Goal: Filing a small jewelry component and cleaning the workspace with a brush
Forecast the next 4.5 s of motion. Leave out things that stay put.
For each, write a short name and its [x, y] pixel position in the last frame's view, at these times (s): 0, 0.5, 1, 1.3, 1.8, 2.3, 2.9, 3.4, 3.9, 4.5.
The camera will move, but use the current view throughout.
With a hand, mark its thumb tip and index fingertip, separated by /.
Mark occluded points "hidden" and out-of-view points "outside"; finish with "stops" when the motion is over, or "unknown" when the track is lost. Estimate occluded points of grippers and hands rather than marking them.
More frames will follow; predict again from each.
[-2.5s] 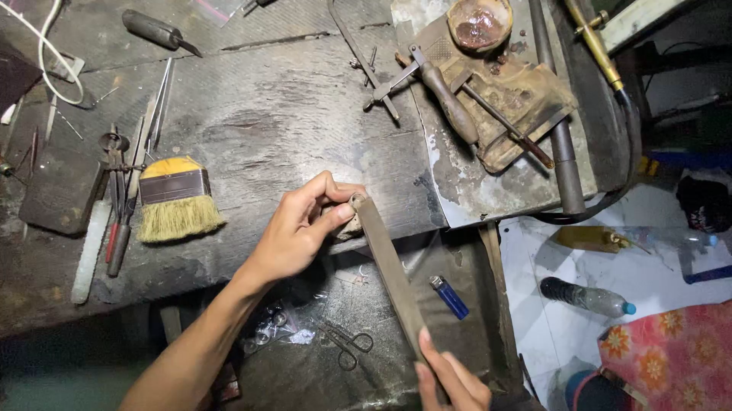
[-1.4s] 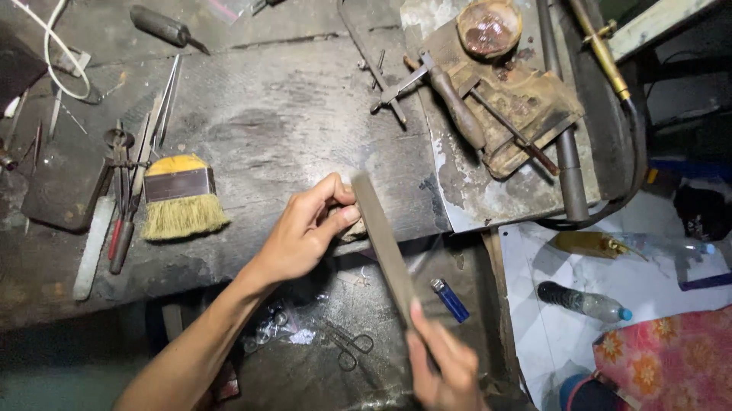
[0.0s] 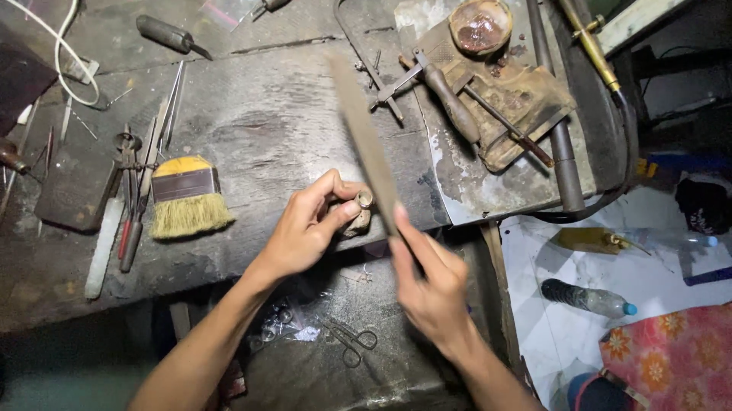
large flat metal file: [367, 146] [370, 210] [390, 185] [394, 266] [344, 117] [390, 248] [408, 221] [349, 146] [411, 258] [348, 132]
right hand: [396, 240]/[391, 211] [399, 290]/[395, 262] [412, 287]/[421, 254] [418, 347]/[419, 320] [378, 220]/[382, 185] [411, 331]/[419, 303] [425, 313]/[434, 282] [381, 237]/[383, 204] [428, 341]/[433, 316] [383, 225]/[378, 197]

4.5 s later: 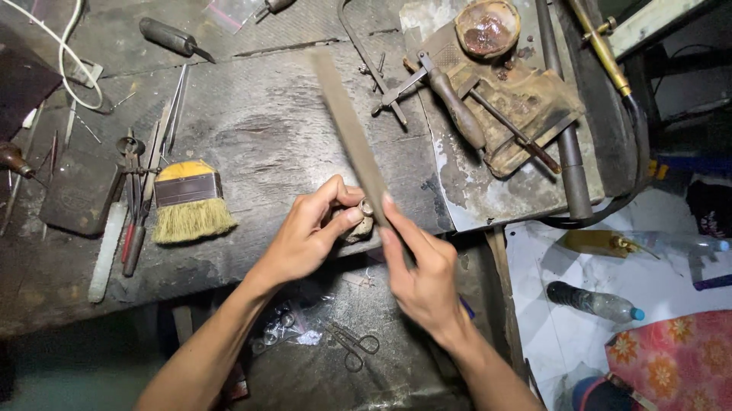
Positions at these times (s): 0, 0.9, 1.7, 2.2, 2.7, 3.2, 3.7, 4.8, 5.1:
large flat metal file: [351, 135] [355, 130] [346, 128] [374, 206] [400, 187] [424, 244] [422, 250] stops
small silver ring: [366, 208] [365, 206] [362, 208] [361, 209] [365, 203] [324, 256] hidden hidden [297, 328]
yellow-handled brush: [189, 201] [189, 201] [189, 201] [189, 201] [189, 201] [189, 201] [189, 201] [332, 327] [359, 308]
left hand: [359, 212]/[348, 212] [358, 210]/[345, 211] [356, 213]/[347, 210] [359, 212]/[351, 207] [358, 211]/[358, 200] [313, 264]/[316, 247] [287, 334]/[282, 314] [293, 321]/[314, 303] [292, 334]/[306, 322]
right hand: [386, 230]/[381, 202] [382, 239]/[386, 208] [375, 228]/[374, 198] [398, 295]/[394, 270] [417, 277]/[426, 248] [430, 305]/[449, 271] [177, 252]/[168, 202] [328, 337]/[344, 310] [352, 331]/[363, 308]

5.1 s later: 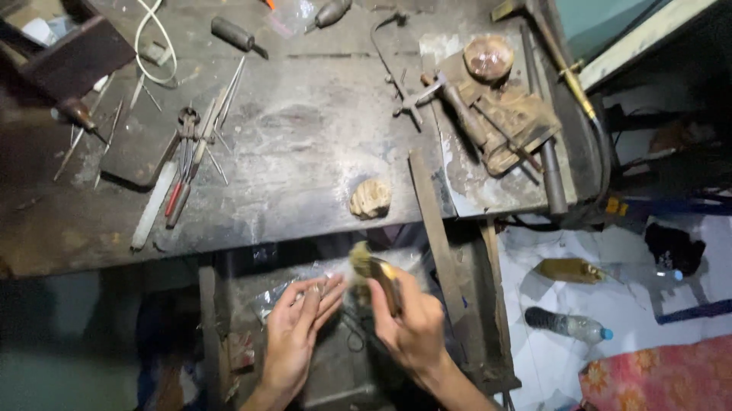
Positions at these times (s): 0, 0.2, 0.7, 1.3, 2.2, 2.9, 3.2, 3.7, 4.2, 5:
small silver ring: [317, 290] [325, 304] [314, 289] [317, 294] [319, 296] [315, 296] [315, 295] [310, 293] [306, 290] hidden
yellow-handled brush: [375, 274] [382, 260] [455, 225] [389, 149] [414, 209] [420, 191] [411, 205] [355, 211] [304, 216] [265, 243]
left hand: [314, 293]/[325, 287] [328, 310]/[334, 294] [315, 299]/[319, 284] [317, 301]/[322, 286] [321, 304]/[324, 289] [317, 304]/[319, 289] [315, 302]/[318, 287] [309, 301]/[311, 286] [305, 301]/[307, 279] [315, 307]/[311, 298]
right hand: [372, 286]/[384, 265] [381, 280]/[390, 282] [462, 237]/[475, 228] [403, 145]/[395, 149] [458, 216]/[407, 219] [461, 218]/[424, 188] [449, 216]/[412, 207] [321, 173]/[324, 184] [337, 235]/[299, 218] [285, 231]/[305, 238]

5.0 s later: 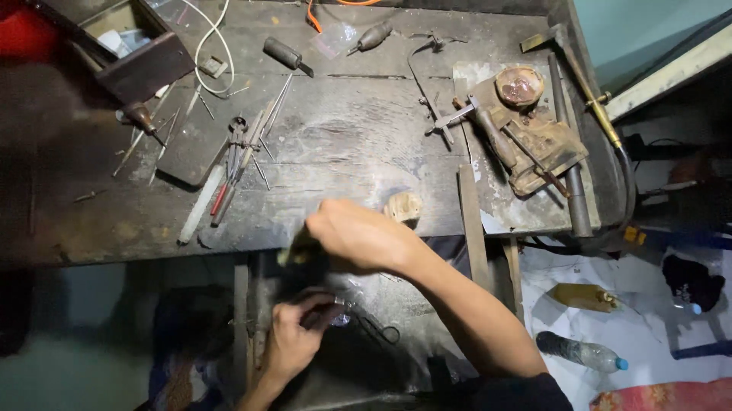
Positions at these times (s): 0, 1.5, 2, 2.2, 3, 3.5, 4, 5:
small silver ring: hidden [352, 279] [349, 265] [351, 232] [342, 224] [342, 224] [342, 224] [357, 217]
yellow-handled brush: [300, 245] [406, 292] [387, 319] [375, 343] [377, 339] [378, 335] [373, 339] [384, 335]
red-handled needle file: [223, 192] [223, 192] [223, 192] [223, 192] [223, 192] [223, 192] [216, 196] [439, 268]
left hand: [342, 310]/[338, 301] [361, 287]/[358, 268] [361, 275]/[353, 254] [362, 239]/[357, 226] [340, 280]/[397, 271] [216, 197]/[219, 190] [214, 208]/[195, 216] [365, 219]/[363, 208]
right hand: [322, 235]/[339, 243] [417, 317]/[443, 303] [397, 323]/[419, 330] [384, 343]/[400, 345] [352, 356]/[337, 333] [389, 318]/[391, 312] [387, 314]/[383, 309] [433, 288]/[439, 261]

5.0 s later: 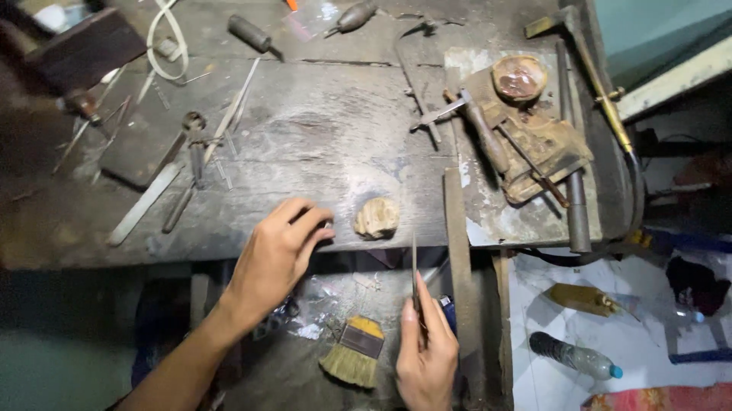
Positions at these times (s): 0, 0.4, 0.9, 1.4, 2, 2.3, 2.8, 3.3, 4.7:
small silver ring: [327, 226] [401, 206] [402, 210] stops
red-handled needle file: [416, 285] [433, 288] [431, 272] [421, 254] [414, 215] [413, 216] [410, 244] [414, 243] [413, 235]
left hand: [333, 231]/[332, 218] [403, 210]/[412, 198] [407, 210]/[411, 190] [397, 209]/[393, 178] [394, 209]/[386, 179] [397, 212]/[386, 182] [398, 214]/[389, 184] [398, 213]/[387, 187] [393, 211]/[375, 185]
right hand: [408, 309]/[418, 277] [436, 300]/[438, 282] [432, 288]/[432, 275] [426, 272]/[419, 259] [415, 231]/[410, 224] [413, 231]/[411, 227] [415, 266]/[414, 253] [415, 255]/[417, 247] [415, 246]/[408, 253]

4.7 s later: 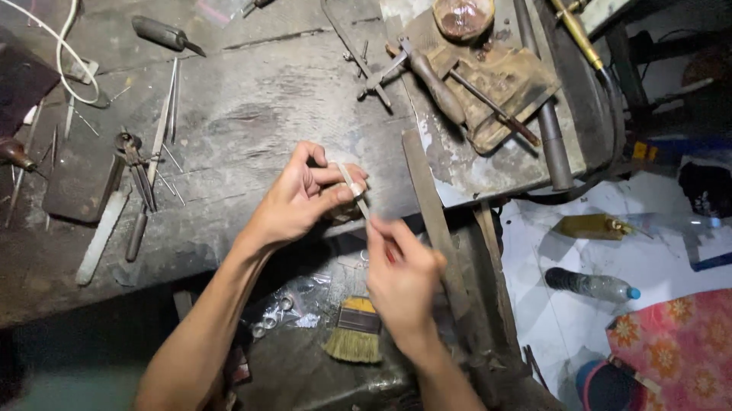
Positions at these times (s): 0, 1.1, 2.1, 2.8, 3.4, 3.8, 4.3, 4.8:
red-handled needle file: [367, 215] [365, 201] [379, 226] [370, 214] [372, 219] [378, 233] [368, 210] [371, 225]
right hand: [372, 226]/[366, 234] [369, 209]/[366, 203] [384, 240]/[384, 225] [381, 224]/[369, 214] [384, 235]/[371, 222] [388, 252]/[380, 236] [374, 223]/[365, 214] [377, 244]/[372, 231]

